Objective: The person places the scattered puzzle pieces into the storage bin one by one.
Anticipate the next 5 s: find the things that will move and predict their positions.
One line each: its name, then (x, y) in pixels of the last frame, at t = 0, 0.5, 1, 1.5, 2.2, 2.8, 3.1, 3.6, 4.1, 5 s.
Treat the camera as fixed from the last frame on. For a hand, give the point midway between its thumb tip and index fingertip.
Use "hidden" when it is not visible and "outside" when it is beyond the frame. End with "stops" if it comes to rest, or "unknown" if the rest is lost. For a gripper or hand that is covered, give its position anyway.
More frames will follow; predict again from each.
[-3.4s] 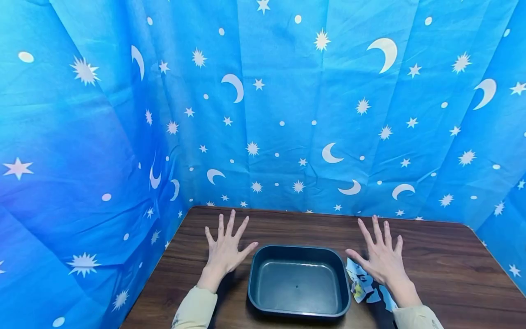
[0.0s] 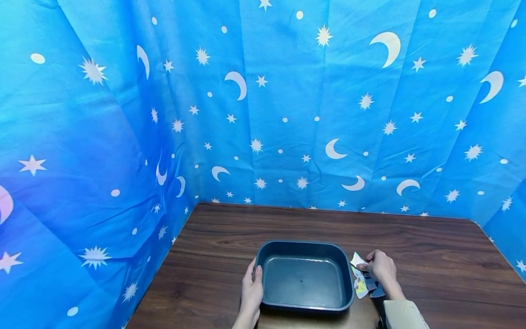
pale blue angular puzzle piece: (358, 260) (362, 252) (347, 229) (311, 228) (278, 250) (277, 266) stops
right hand: (350, 262) (355, 251) (338, 228) (303, 228) (270, 249) (269, 263) (270, 265) (270, 264) (275, 250) (316, 234)

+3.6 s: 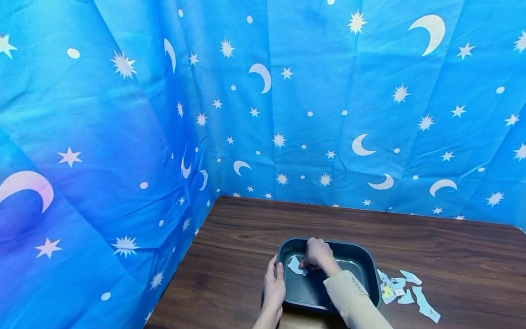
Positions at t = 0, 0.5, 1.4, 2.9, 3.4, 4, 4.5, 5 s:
small narrow pale puzzle piece: (411, 277) (411, 277) (411, 277) (411, 277) (411, 275) (412, 275) (414, 265) (401, 244)
right hand: (291, 262) (297, 248) (340, 234) (401, 268) (398, 272) (401, 272) (402, 260) (388, 241)

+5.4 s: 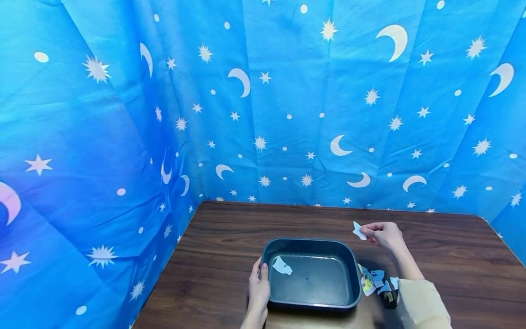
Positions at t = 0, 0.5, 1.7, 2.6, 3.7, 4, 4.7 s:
small narrow pale puzzle piece: (359, 230) (334, 229) (293, 257) (298, 265) stops
right hand: (348, 228) (324, 226) (283, 252) (289, 261) (308, 239) (322, 234) (346, 241)

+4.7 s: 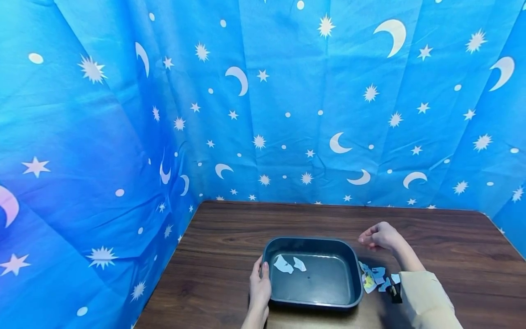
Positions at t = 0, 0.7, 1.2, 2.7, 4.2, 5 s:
puzzle piece with yellow print: (367, 280) (367, 280) (369, 280) (368, 279) (358, 234) (324, 240)
right hand: (346, 239) (354, 258) (354, 264) (354, 264) (353, 222) (318, 229)

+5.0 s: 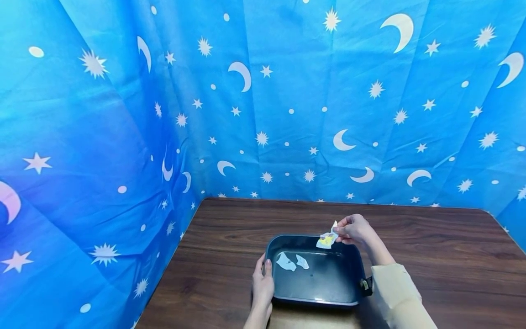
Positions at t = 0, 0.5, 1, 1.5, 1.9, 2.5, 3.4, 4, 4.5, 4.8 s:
puzzle piece with yellow print: (328, 239) (315, 258) (320, 263) (326, 263) (325, 266) stops
right hand: (321, 227) (310, 244) (316, 249) (323, 251) (322, 254) (320, 253) (347, 238) (373, 251) (377, 257) (371, 259)

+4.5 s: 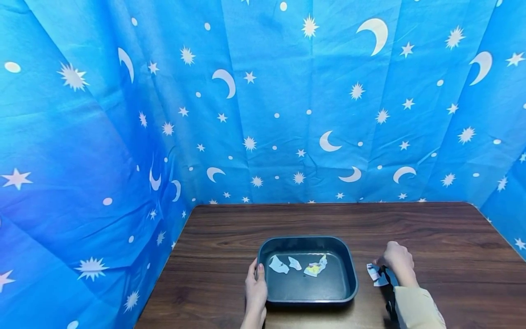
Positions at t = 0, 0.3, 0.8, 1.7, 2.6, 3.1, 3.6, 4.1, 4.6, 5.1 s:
squarish puzzle piece with dark marks: (373, 271) (374, 273) (373, 272) hidden (346, 234) (315, 239) (289, 252) (276, 268) (277, 283) (274, 285)

